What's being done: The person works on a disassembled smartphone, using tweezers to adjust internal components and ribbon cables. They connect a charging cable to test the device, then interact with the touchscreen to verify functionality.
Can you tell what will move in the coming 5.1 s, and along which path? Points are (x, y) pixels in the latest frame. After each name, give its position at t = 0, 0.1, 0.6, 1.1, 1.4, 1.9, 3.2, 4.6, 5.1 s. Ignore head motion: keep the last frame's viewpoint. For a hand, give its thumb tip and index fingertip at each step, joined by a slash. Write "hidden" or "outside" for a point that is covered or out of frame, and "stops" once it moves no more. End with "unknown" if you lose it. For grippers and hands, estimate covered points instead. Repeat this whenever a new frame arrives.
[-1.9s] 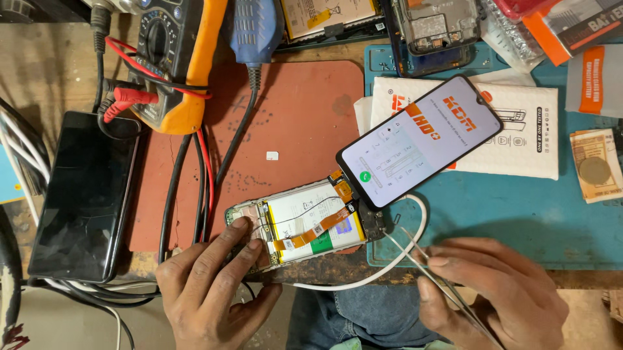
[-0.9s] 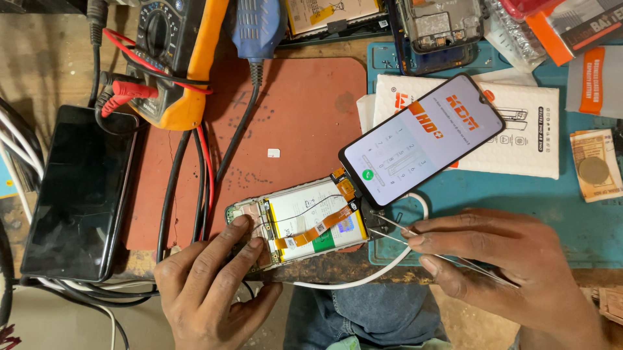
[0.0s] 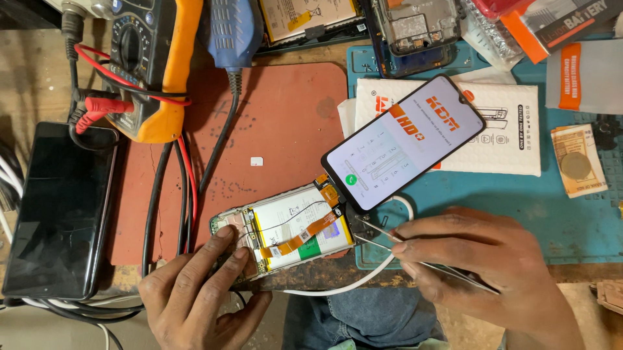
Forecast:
right hand: (412, 276)/(405, 248) (416, 274)/(408, 246) (413, 273)/(405, 244) (418, 278)/(404, 247) (419, 279)/(405, 246) (424, 271)/(409, 244) stops

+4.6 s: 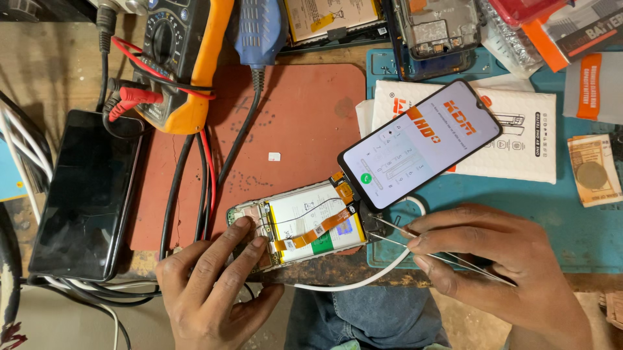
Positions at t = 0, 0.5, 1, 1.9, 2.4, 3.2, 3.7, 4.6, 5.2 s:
metal tweezers: (443, 253) (443, 253) (443, 251) (447, 255) (483, 258) (508, 237) (509, 240) stops
smartphone with light blue back: (87, 195) (87, 195) (87, 195) (87, 195) (87, 195) (96, 184) (97, 189) (107, 186) (105, 183)
left hand: (280, 284)/(259, 242) (282, 282)/(260, 243) (282, 283)/(260, 242) (280, 280)/(262, 241) (272, 281)/(257, 239) (135, 218)/(41, 196) (141, 200)/(47, 160) (162, 153)/(80, 131) (156, 151)/(78, 133)
right hand: (431, 273)/(419, 243) (430, 272)/(420, 242) (432, 272)/(421, 242) (428, 270)/(422, 243) (516, 281)/(484, 248) (503, 247)/(515, 232) stops

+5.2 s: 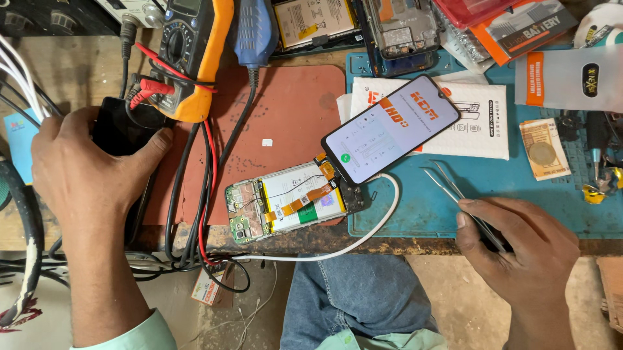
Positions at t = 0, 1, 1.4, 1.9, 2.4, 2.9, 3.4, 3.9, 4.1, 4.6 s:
metal tweezers: (467, 206) (468, 204) (465, 202) (459, 203) stops
smartphone with light blue back: (122, 163) (76, 154) (64, 191) (60, 232) (66, 260) (264, 279) (277, 282) (273, 276) (259, 267) (261, 267)
black phone case: (136, 190) (125, 212) stops
left hand: (165, 139)/(101, 122) (117, 131)/(60, 110) (52, 113)/(55, 117) (49, 155)/(27, 152) (145, 240)/(37, 216) (308, 274)/(258, 209) (301, 297)/(290, 207) (309, 295)/(307, 196) (302, 280)/(299, 181) (309, 280)/(297, 176)
right hand: (461, 213)/(472, 201) (462, 212)/(471, 197) (454, 212)/(463, 194) (455, 215)/(470, 195) (495, 208)/(510, 197) (364, 276)/(360, 235) (356, 289)/(350, 244) (352, 273)/(342, 243) (347, 259)/(341, 229) (345, 256)/(336, 225)

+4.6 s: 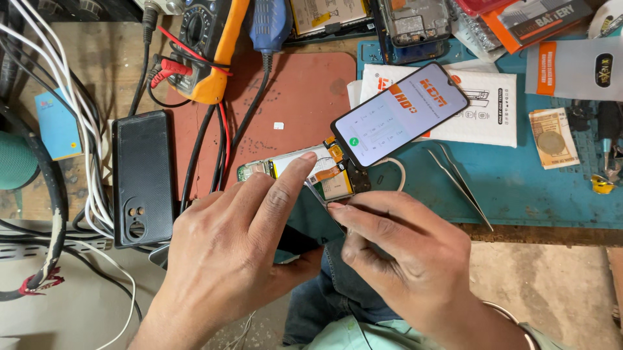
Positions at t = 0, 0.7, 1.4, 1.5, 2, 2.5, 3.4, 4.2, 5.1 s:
smartphone with light blue back: (268, 236) (231, 217) (125, 145) stops
SIM card tray: (326, 206) (341, 204) (362, 209) (361, 208) (361, 223) (357, 228) (354, 220) (355, 218) (353, 223)
left hand: (313, 257)/(305, 152) (263, 236)/(226, 130) (162, 109)/(86, 74) (161, 116)/(98, 84) (280, 133)/(279, 120) (343, 235)/(355, 231) (338, 227)/(343, 220) (336, 215)/(345, 215) (326, 219)/(340, 229)
right hand: (349, 234)/(341, 202) (350, 205)/(357, 177) (361, 215)/(383, 230) (360, 217)/(383, 230) (362, 236)/(389, 250) (370, 240)/(393, 259) (374, 224)/(399, 157) (385, 219)/(373, 206) (378, 235)/(371, 212)

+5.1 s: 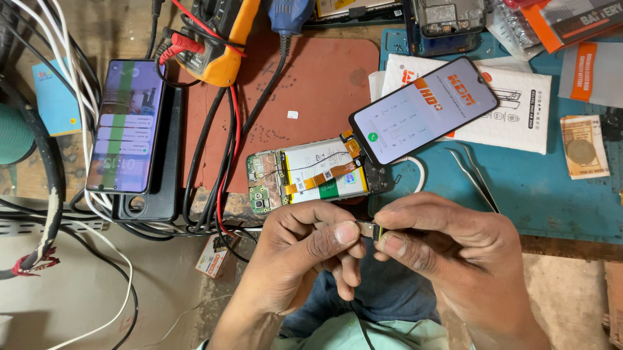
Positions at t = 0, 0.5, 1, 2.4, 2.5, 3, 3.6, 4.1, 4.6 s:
SIM card tray: (369, 230) (352, 234) (286, 209) (287, 214) (289, 214) (300, 220) (304, 282) (338, 297) (388, 256)
left hand: (341, 225)/(355, 236) (325, 231)/(337, 239) (266, 217)/(273, 222) (271, 229)/(277, 223) (275, 230)/(281, 224) (290, 236)/(296, 227) (296, 264)/(294, 279) (312, 280)/(319, 285) (167, 128)/(87, 102)
right hand: (395, 245)/(388, 219) (376, 245)/(368, 217) (301, 122)/(301, 112) (296, 220)/(301, 200) (302, 221)/(305, 199) (315, 227)/(317, 207) (331, 330)/(318, 314) (359, 324)/(358, 297) (403, 262)/(455, 215)

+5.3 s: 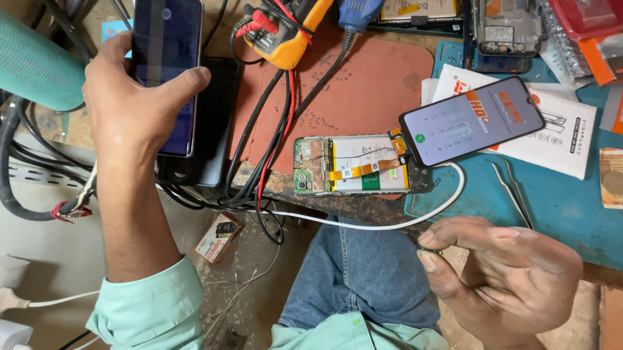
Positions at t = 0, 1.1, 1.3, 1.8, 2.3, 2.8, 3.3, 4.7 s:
smartphone with light blue back: (165, 76) (172, 98) (181, 105) (171, 113) (320, 260) (321, 257) (327, 269) (320, 263)
SIM card tray: (428, 250) (421, 252) (422, 252) (423, 252) (441, 280) (411, 280) (414, 288) hidden
left hand: (200, 75)/(159, 47) (110, 95)/(205, 51) (122, 108)/(204, 46) (113, 132)/(199, 69) (338, 252)/(315, 223) (335, 257)/(323, 229) (348, 253)/(315, 238) (327, 285)/(367, 244)
right hand: (438, 255)/(500, 217) (427, 255)/(492, 221) (430, 254)/(504, 222) (428, 256)/(496, 220) (451, 281)/(524, 210) (421, 287)/(477, 228) (434, 310)/(432, 285) (475, 292)/(405, 269)

